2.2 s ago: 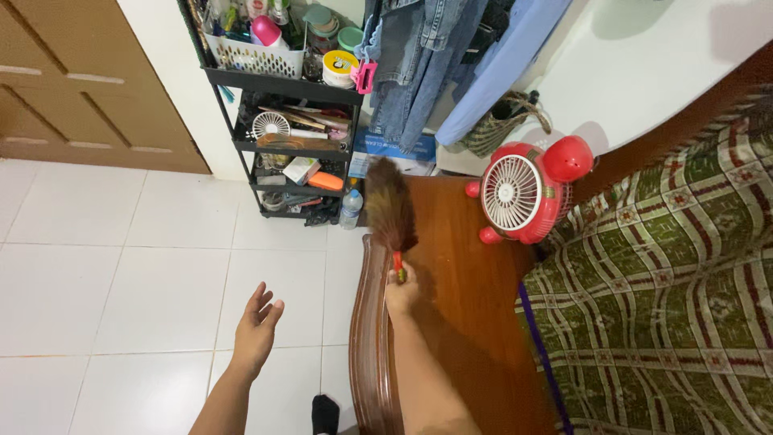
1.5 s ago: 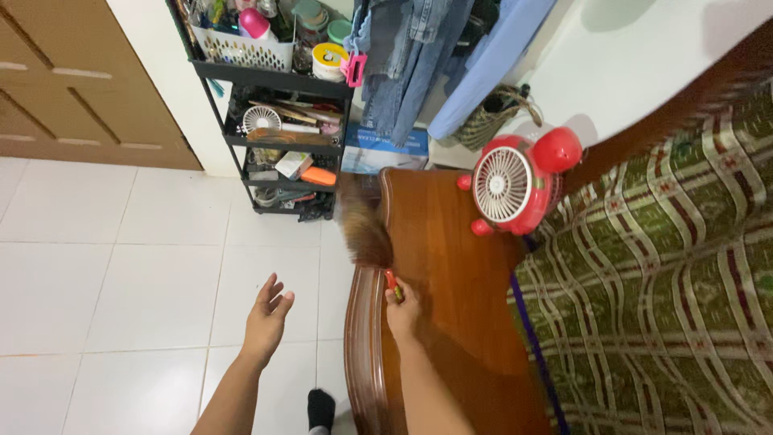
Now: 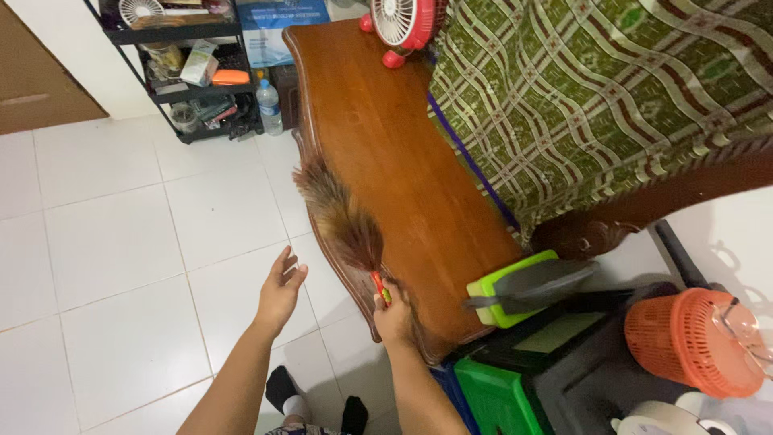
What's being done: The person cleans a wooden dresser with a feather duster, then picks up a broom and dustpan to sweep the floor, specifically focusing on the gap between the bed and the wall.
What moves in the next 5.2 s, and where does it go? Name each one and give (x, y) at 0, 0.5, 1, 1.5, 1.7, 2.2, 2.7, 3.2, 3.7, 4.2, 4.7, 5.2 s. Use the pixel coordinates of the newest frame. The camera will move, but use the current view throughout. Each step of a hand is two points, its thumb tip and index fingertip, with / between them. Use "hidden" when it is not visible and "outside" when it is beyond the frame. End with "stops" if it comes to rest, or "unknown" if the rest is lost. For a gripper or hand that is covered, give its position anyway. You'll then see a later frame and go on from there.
brown feather duster: (347, 226) (401, 248) (369, 249) (384, 241) (447, 224) (459, 225) (469, 263) (469, 263) hidden hidden hidden hidden
left hand: (304, 267)/(288, 247) (335, 300)/(315, 280) (345, 315)/(323, 293) (347, 315)/(325, 292) (347, 302)/(325, 277) (305, 263)/(277, 233) (148, 192)/(98, 151) outside unknown
right hand: (377, 297)/(386, 281) (397, 320)/(406, 311) (390, 319)/(399, 306) (399, 306)/(407, 293) (424, 285)/(437, 271) (422, 281)/(445, 255) (320, 171)/(342, 126) (56, 35)/outside outside outside outside outside

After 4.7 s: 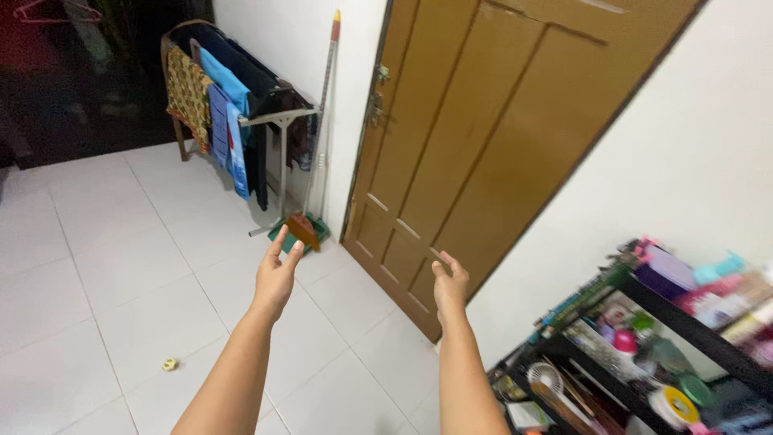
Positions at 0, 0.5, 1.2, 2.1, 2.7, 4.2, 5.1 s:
broom with yellow-tipped metal handle: (320, 133) (320, 133) (320, 133) (320, 133) (320, 133) (260, 182) (233, 185)
left hand: (301, 246)/(284, 229) (259, 159)/(250, 150) (291, 119)/(279, 116) (267, 94)/(257, 93) (269, 101)/(261, 103) (279, 145)/(262, 141) (265, 128)/(254, 126)
right hand: (437, 262)/(443, 252) (378, 195)/(383, 188) (374, 142)/(377, 140) (337, 115)/(338, 114) (327, 120)/(332, 118) (270, 138)/(266, 138) (319, 162)/(322, 158)

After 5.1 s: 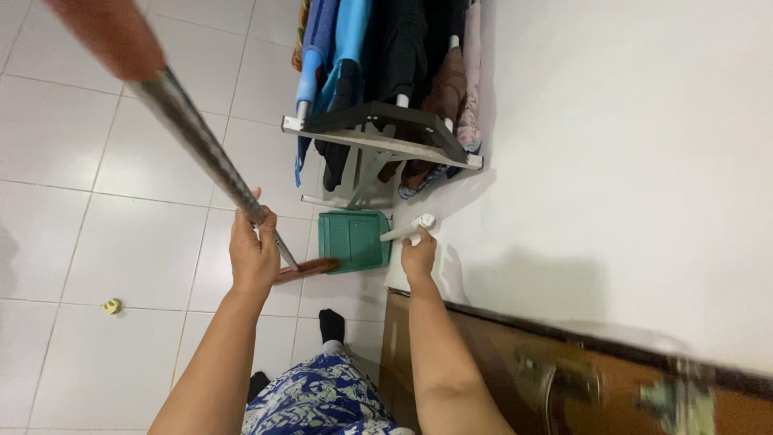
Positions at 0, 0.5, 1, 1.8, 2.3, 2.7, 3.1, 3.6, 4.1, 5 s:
broom with yellow-tipped metal handle: (242, 197) (237, 193) (233, 198) (188, 246) (176, 330) (104, 424) outside outside outside outside
green dustpan with white handle: (356, 240) (355, 241) (353, 246) (340, 299) (333, 350) (318, 383) (289, 407) (236, 421) outside outside
left hand: (272, 215)/(258, 192) (284, 190)/(272, 177) (283, 200)/(273, 185) (200, 314)/(188, 292) outside/(178, 417) outside outside outside outside outside
right hand: (405, 238)/(420, 228) (412, 225)/(437, 211) (406, 238)/(419, 234) (384, 341)/(399, 341) (383, 406)/(399, 404) outside outside outside outside outside

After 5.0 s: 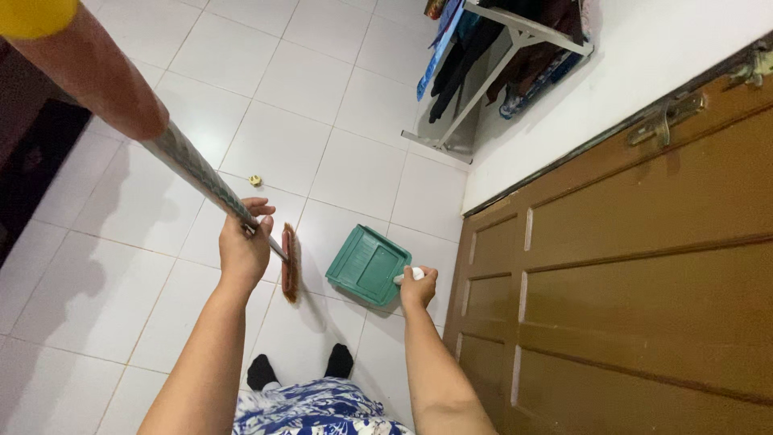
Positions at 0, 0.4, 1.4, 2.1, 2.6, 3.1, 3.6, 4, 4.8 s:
broom with yellow-tipped metal handle: (226, 198) (210, 163) (180, 43) (133, 23) (112, 31) (117, 42) (169, 43) (238, 88) (332, 61)
green dustpan with white handle: (370, 266) (366, 244) (331, 169) (317, 124) (308, 127) (304, 139) (328, 192) stops
small yellow piece of litter: (256, 180) (256, 180) (256, 180) (256, 180) (256, 180) (256, 180) (256, 180) (261, 174) (274, 160)
left hand: (268, 219)/(264, 202) (254, 187)/(247, 171) (220, 64)/(208, 48) (181, 34)/(161, 21) (161, 38)/(144, 28) (159, 40)/(143, 30) (197, 52)/(183, 37) (228, 85)/(220, 61) (217, 81)/(206, 64)
right hand: (407, 267)/(421, 271) (405, 242)/(420, 244) (377, 146)/(390, 146) (347, 103)/(361, 104) (346, 120)/(360, 121) (355, 127)/(367, 125) (262, 121)/(256, 96) (228, 106)/(222, 111) (290, 80)/(293, 76)

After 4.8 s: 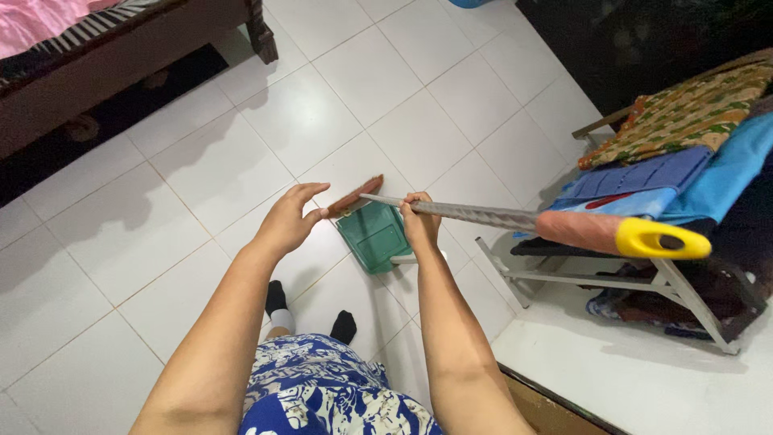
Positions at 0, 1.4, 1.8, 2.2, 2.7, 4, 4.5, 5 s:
broom with yellow-tipped metal handle: (453, 211) (317, 91) (318, 43) outside outside outside outside outside
left hand: (327, 212)/(328, 185) (180, 46)/(173, 1) outside outside outside outside outside outside
right hand: (402, 203)/(406, 201) (334, 45)/(327, 74) outside/(334, 12) outside outside outside outside outside

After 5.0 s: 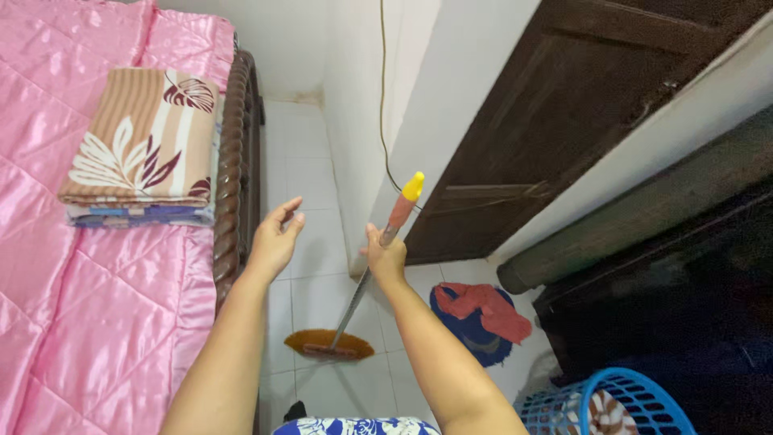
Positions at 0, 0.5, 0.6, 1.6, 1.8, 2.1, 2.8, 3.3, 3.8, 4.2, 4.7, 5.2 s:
broom with yellow-tipped metal handle: (367, 274) (339, 185) (339, 175) (309, 91) (301, 79) (292, 52) (287, 4) outside outside outside outside outside
left hand: (303, 217)/(299, 199) (236, 168)/(237, 159) (230, 162)/(232, 155) (254, 54)/(253, 51) (237, 32)/(237, 30) (214, 7)/(218, 10) outside outside outside outside outside outside
right hand: (369, 223)/(371, 244) (343, 139)/(346, 161) (344, 131)/(346, 152) (301, 63)/(308, 76) (292, 49)/(298, 63) (285, 13)/(288, 27) outside outside outside outside outside outside

